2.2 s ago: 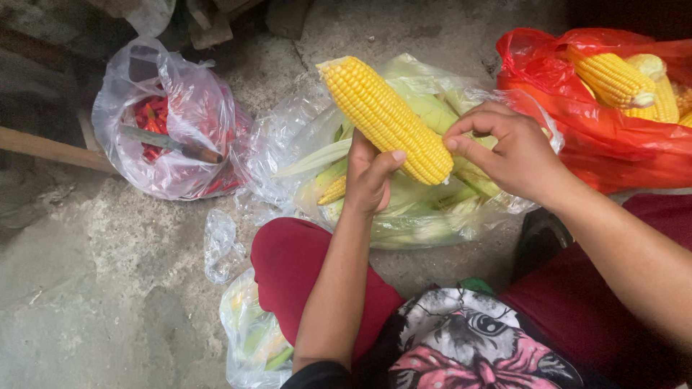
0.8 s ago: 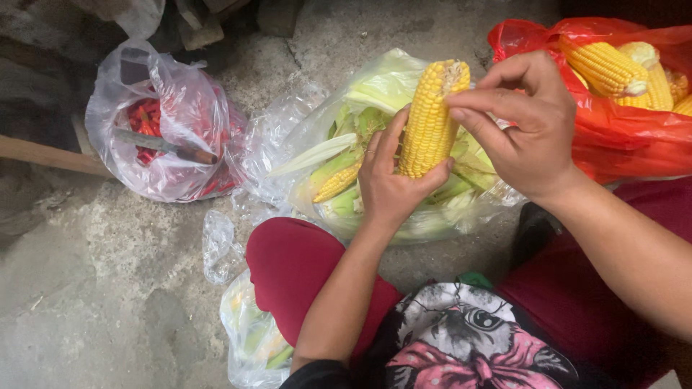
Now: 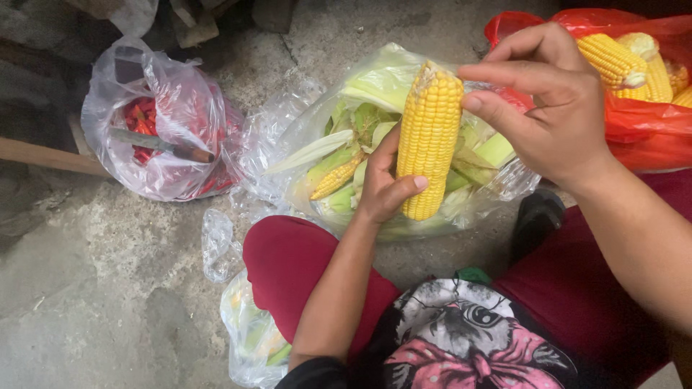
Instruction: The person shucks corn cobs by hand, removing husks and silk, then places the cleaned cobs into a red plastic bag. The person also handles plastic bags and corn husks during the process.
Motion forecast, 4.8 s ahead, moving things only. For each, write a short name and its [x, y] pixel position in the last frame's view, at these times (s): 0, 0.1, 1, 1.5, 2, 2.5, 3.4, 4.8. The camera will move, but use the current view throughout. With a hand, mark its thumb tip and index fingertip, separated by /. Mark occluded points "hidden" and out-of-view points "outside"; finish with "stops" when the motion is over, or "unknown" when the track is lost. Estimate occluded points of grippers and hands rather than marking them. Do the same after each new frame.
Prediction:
husked yellow corn cob: [429, 140] [430, 141] [403, 140] [410, 150] [371, 130] [376, 130] [402, 148] [401, 149]
left hand: [421, 179]/[421, 117] [423, 180]/[421, 119] [377, 158]/[420, 141] [381, 165]/[427, 146] [341, 143]/[394, 95] [345, 141]/[397, 100] [367, 159]/[424, 159] [367, 158]/[421, 161]
right hand: [468, 103]/[470, 76] [468, 99]/[472, 79] [451, 106]/[446, 82] [450, 98]/[455, 98] [452, 138]/[449, 102] [424, 139]/[428, 130] [443, 109]/[441, 95] [476, 90]/[454, 80]

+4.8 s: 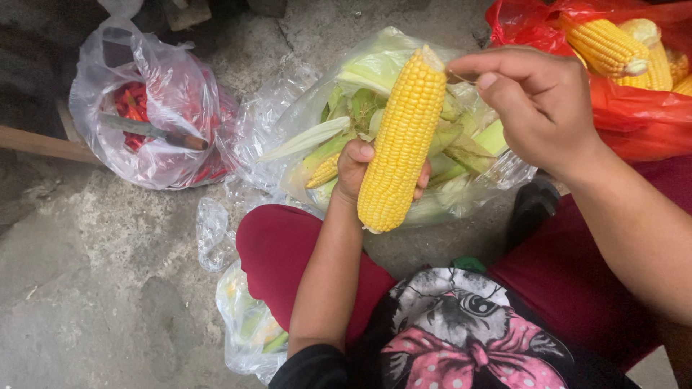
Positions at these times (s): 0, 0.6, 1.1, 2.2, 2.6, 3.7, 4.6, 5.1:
husked yellow corn cob: [402, 139] [393, 134] [389, 139] [350, 123] [350, 117] [341, 114] hidden [680, 64]
left hand: [367, 148]/[422, 152] [359, 142]/[422, 142] [356, 142]/[421, 133] [322, 133]/[370, 76] [322, 125]/[361, 76] [322, 116]/[354, 81] [371, 100]/[376, 89] [305, 133]/[304, 119]
right hand: [483, 78]/[460, 67] [477, 64]/[483, 67] [435, 93]/[441, 87] [438, 122]/[455, 127] [424, 131]/[433, 126] [405, 172]/[414, 165] [675, 51]/outside [632, 72]/outside

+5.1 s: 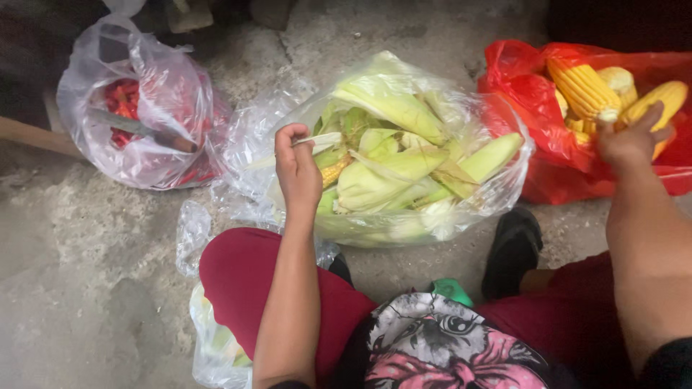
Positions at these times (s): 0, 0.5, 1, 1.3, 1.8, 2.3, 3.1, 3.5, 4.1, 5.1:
husked yellow corn cob: [656, 109] [655, 129] stops
corn cob with brownish tip: [333, 171] [336, 161] [325, 158] [322, 151] [374, 160] [386, 168] [388, 183] [383, 192] [384, 201] [389, 173]
bunch of green corn husk: hidden hidden hidden hidden hidden hidden hidden hidden [433, 150] [434, 131]
left hand: [306, 141]/[306, 127] [345, 170]/[335, 149] [343, 173]/[327, 141] [361, 156]/[332, 123] [404, 170]/[381, 127] [382, 131]/[394, 123] [390, 140]/[403, 134] [390, 139]/[399, 135] [392, 143]/[395, 130] [422, 152]/[408, 134]

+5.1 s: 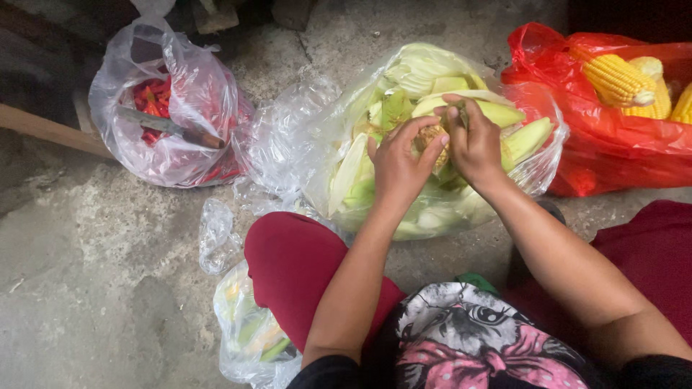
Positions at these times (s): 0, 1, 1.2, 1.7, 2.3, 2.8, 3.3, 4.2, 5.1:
corn cob with brownish tip: [431, 146] [445, 151] [450, 151] hidden hidden hidden [374, 147] [347, 130] [432, 108]
bunch of green corn husk: [458, 119] [492, 126] [501, 125] [497, 136] [479, 127] [463, 97] [510, 60] [432, 80] [432, 80]
left hand: [448, 138]/[434, 121] [472, 166]/[444, 108] [477, 165]/[465, 122] [473, 167]/[459, 147] [479, 154]/[468, 152] [470, 142]/[457, 118] [371, 117]/[347, 85] [293, 107]/[264, 95] [397, 139]/[386, 98]
right hand: [454, 109]/[450, 100] [545, 76]/[515, 70] [563, 55]/[528, 59] [590, 84]/[520, 79] [568, 66]/[508, 68] [549, 10]/[517, 21] outside [455, 101]/[448, 88] [471, 123]/[468, 103]

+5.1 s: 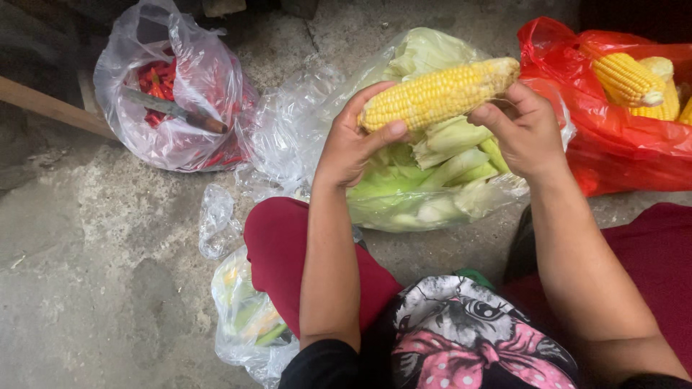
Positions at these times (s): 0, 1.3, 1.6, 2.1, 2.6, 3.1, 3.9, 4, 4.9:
corn cob with brownish tip: [438, 95] [399, 80] [379, 67] [441, 83] [415, 73] [430, 81] [426, 88] [413, 82] [425, 93]
left hand: [402, 126]/[392, 85] [397, 114]/[370, 77] [373, 105]/[343, 72] [423, 129]/[400, 81] [400, 113]/[375, 79] [390, 111]/[387, 86] [366, 102]/[384, 97] [356, 98]/[378, 96] [359, 98]/[393, 107]
right hand: [478, 111]/[476, 91] [463, 106]/[461, 109] [438, 143]/[447, 105] [463, 103]/[460, 107] [456, 115]/[467, 124] [459, 102]/[459, 99] [468, 101]/[471, 115] [454, 113]/[472, 127] [443, 117]/[464, 98]

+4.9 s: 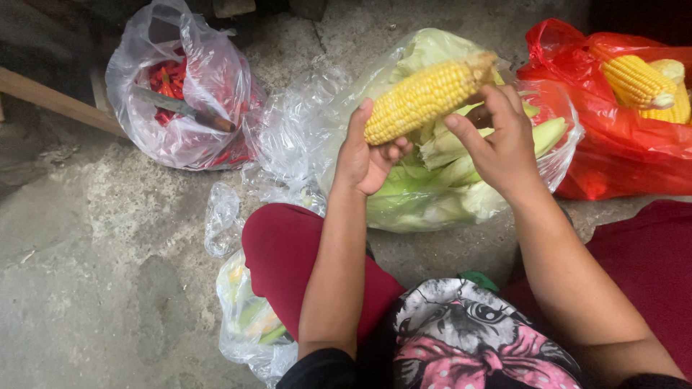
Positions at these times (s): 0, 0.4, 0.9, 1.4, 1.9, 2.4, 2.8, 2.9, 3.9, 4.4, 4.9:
corn cob with brownish tip: [429, 97] [425, 86] [437, 118] [435, 119] [424, 101] [430, 113] [431, 109] [430, 110] [426, 81] [442, 38] [454, 46]
left hand: [363, 102]/[397, 111] [370, 105]/[382, 91] [417, 142]/[407, 101] [428, 152]/[419, 104] [410, 138]/[396, 94] [407, 153]/[403, 111] [409, 151]/[404, 110] [410, 152]/[405, 110] [399, 124]/[379, 79] [394, 85]/[374, 29] [374, 78]/[387, 61]
right hand: [447, 122]/[468, 103] [459, 109]/[482, 105] [486, 101]/[487, 103] [453, 120]/[455, 102] [484, 104]/[501, 115] [471, 110]/[478, 105] [459, 116]/[468, 108] [461, 110]/[470, 111] [480, 100]/[471, 112] [472, 127]/[478, 71] [421, 123]/[433, 77]

